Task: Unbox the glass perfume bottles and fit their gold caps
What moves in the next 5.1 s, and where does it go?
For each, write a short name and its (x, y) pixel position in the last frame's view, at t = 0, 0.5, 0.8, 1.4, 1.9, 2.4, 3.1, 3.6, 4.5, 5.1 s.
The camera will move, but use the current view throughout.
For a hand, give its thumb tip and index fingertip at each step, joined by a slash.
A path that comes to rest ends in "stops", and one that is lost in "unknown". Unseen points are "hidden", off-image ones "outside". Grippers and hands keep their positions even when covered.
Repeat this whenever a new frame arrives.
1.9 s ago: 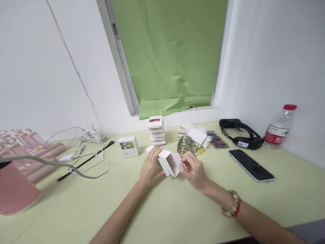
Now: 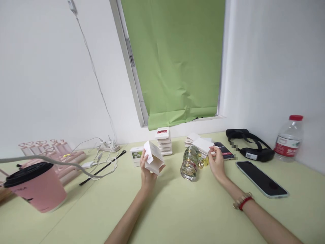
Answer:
white perfume box with dark yellow picture: (153, 158) (146, 139) (141, 126) (156, 127) (164, 130) (164, 130) (164, 129) (161, 129) stops
right hand: (210, 152)/(210, 148) (207, 154)/(205, 150) (206, 154)/(204, 151) (202, 157)/(201, 154) (202, 158)/(200, 157) stops

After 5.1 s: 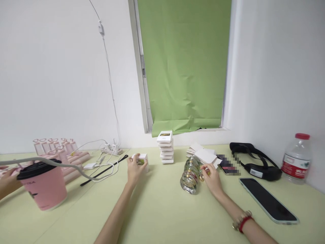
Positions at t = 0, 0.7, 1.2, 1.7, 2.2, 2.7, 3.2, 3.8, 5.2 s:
white perfume box with green flower picture: (140, 162) (164, 180) (172, 190) (172, 189) (172, 189) (171, 187) (174, 181) (174, 183) (172, 194)
left hand: (146, 161)/(140, 154) (166, 181)/(164, 168) (176, 194)/(170, 176) (177, 191)/(174, 178) (177, 192)/(172, 178) (178, 190)/(168, 175) (183, 190)/(168, 169) (174, 197)/(179, 171) (171, 206)/(184, 186)
right hand: (204, 170)/(201, 170) (197, 178)/(192, 181) (192, 185)/(187, 188) (183, 198)/(181, 187) (182, 200)/(180, 186) (181, 200)/(177, 182) (183, 202)/(178, 182) (189, 197)/(181, 187) (186, 196)/(181, 192)

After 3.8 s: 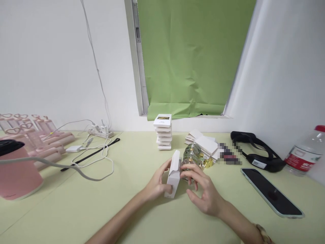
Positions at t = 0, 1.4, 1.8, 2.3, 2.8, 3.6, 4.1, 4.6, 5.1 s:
white perfume box with green flower picture: (173, 176) (168, 192) (169, 189) (170, 192) (171, 189) (172, 193) (175, 188) (173, 188) (177, 193)
left hand: (172, 190)/(179, 160) (168, 201)/(183, 177) (167, 199)/(181, 174) (167, 202)/(183, 177) (164, 194)/(181, 172) (167, 207)/(179, 179) (172, 202)/(183, 171) (173, 201)/(182, 170) (174, 208)/(184, 176)
right hand: (190, 191)/(182, 181) (185, 188)/(180, 184) (184, 186)/(181, 179) (184, 190)/(183, 183) (182, 197)/(183, 184) (180, 197)/(179, 191) (181, 189)/(179, 180) (183, 188)/(181, 186) (183, 193)/(181, 189)

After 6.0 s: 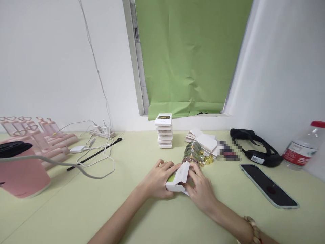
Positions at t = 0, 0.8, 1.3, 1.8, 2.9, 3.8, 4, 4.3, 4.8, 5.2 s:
white perfume box with green flower picture: (176, 179) (172, 175) (171, 176) (150, 171) stops
white cardboard inner sleeve: hidden (185, 180) (183, 180) (178, 187) (172, 180) (170, 178) (174, 181) (178, 182) stops
small gold cap: hidden hidden hidden (187, 183) (210, 156) hidden hidden hidden hidden hidden
left hand: (173, 191)/(184, 165) (164, 185)/(177, 162) (170, 187)/(178, 162) (179, 197)/(186, 173) (174, 192)/(179, 169) (171, 192)/(177, 167) (176, 197)/(181, 170) (183, 198)/(184, 170) (182, 196)/(184, 171) (178, 193)/(182, 169)
right hand: (185, 180)/(181, 171) (186, 173)/(183, 171) (185, 175)/(182, 172) (181, 187)/(178, 184) (207, 157)/(209, 156) (200, 158)/(202, 160) (183, 183)/(181, 178) (184, 186)/(186, 180) (184, 185)/(188, 195) (185, 185)/(188, 195)

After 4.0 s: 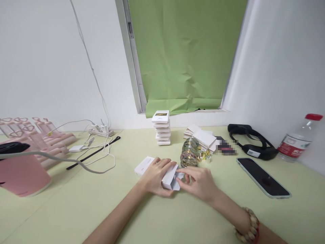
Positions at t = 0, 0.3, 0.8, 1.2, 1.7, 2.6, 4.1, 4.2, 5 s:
white cardboard inner sleeve: (171, 176) (175, 177) (175, 177) (175, 175) (172, 171) (162, 169) (155, 158) stops
round glass perfume bottle: hidden hidden hidden hidden hidden (174, 169) (173, 182) (172, 183) (174, 190)
left hand: (173, 191)/(177, 166) (179, 192)/(181, 166) (179, 191)/(181, 166) (175, 187)/(179, 164) (159, 177)/(164, 158) (161, 174)/(165, 159) (181, 188)/(184, 177) (179, 187)/(182, 180) (178, 192)/(182, 187)
right hand: (180, 178)/(178, 173) (181, 181)/(182, 175) (181, 180)/(185, 189) (181, 179)/(185, 189) (181, 175)/(186, 185) (182, 170)/(183, 177) (178, 185)/(185, 187) (177, 184)/(184, 188) (177, 189)/(183, 187)

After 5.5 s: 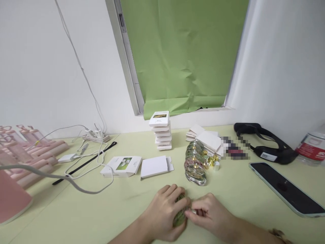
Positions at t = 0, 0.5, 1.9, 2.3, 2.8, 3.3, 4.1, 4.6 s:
white cardboard inner sleeve: (155, 167) (155, 167) (155, 167) (155, 167) (155, 167) (164, 162) (166, 156) (211, 124)
round glass perfume bottle: (180, 211) (146, 181) (197, 183) (198, 180) (196, 186) stops
left hand: (183, 221)/(190, 209) (154, 181)/(156, 177) (210, 199)/(193, 176) (202, 190)/(192, 167) (179, 171)/(170, 155) (166, 168)/(160, 156) (166, 165)/(157, 151) (137, 165)/(130, 157)
right hand: (186, 213)/(203, 220) (201, 191)/(214, 201) (206, 176)/(218, 184) (210, 174)/(217, 182) (212, 170)/(219, 180) (213, 173)/(221, 186) (174, 155)/(169, 145) (220, 123)/(220, 121)

